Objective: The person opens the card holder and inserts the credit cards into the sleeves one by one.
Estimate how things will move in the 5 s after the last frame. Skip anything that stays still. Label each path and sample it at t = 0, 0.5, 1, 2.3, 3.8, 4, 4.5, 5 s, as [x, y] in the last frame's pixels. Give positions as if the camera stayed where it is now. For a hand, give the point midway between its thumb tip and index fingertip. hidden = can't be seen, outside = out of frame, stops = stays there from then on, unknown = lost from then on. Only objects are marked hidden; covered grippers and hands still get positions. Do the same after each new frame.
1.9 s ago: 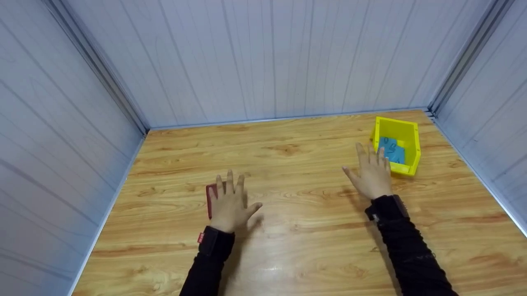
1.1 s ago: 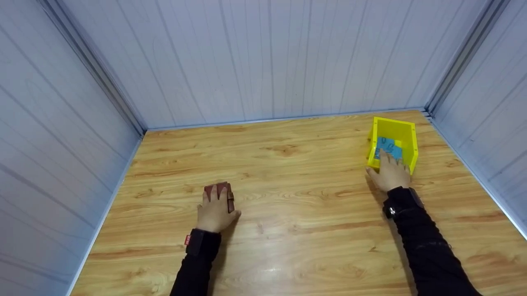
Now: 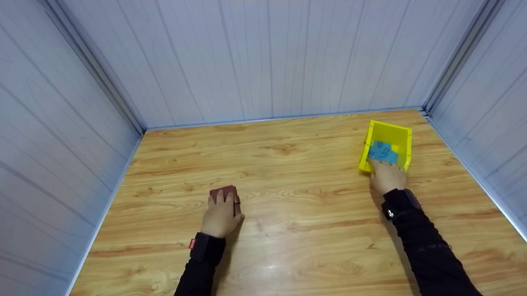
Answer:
dark red card holder: [225, 202] [235, 204] [250, 209] [269, 213] [279, 213] stops
yellow plastic bin: [386, 150] [378, 155] [372, 158] [363, 164] [358, 170] stops
left hand: [235, 203] [245, 206] [259, 210] [278, 216] [288, 216] [284, 212] [274, 212] [275, 214]
right hand: [368, 165] [359, 169] [351, 172] [340, 179] [334, 186] [332, 185] [310, 188] [282, 204]

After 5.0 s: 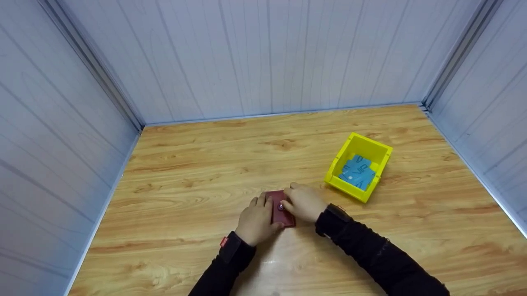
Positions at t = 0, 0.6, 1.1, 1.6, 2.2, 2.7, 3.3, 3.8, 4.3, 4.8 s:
left hand: [275, 209] [274, 209] [274, 209] [275, 210] [274, 209] [274, 209] [284, 212] [292, 214] [290, 213] [285, 203]
right hand: [282, 200] [277, 203] [279, 203] [282, 204] [299, 198] [310, 204] [309, 203] stops

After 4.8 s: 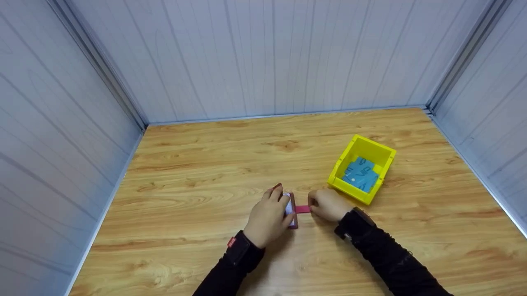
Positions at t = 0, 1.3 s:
left hand: [288, 204] [257, 211]

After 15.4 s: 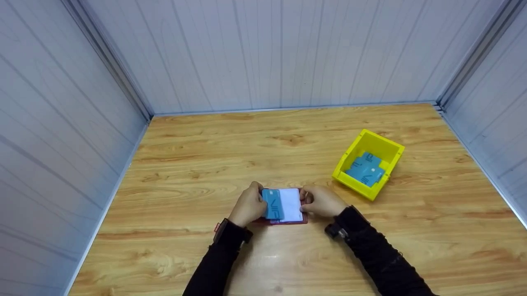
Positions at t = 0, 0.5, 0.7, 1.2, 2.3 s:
blue VIP credit card: [273, 204] [278, 205] [281, 204] [288, 204] [288, 204]
left hand: [260, 195] [265, 195] [268, 194] [273, 193] [291, 205]

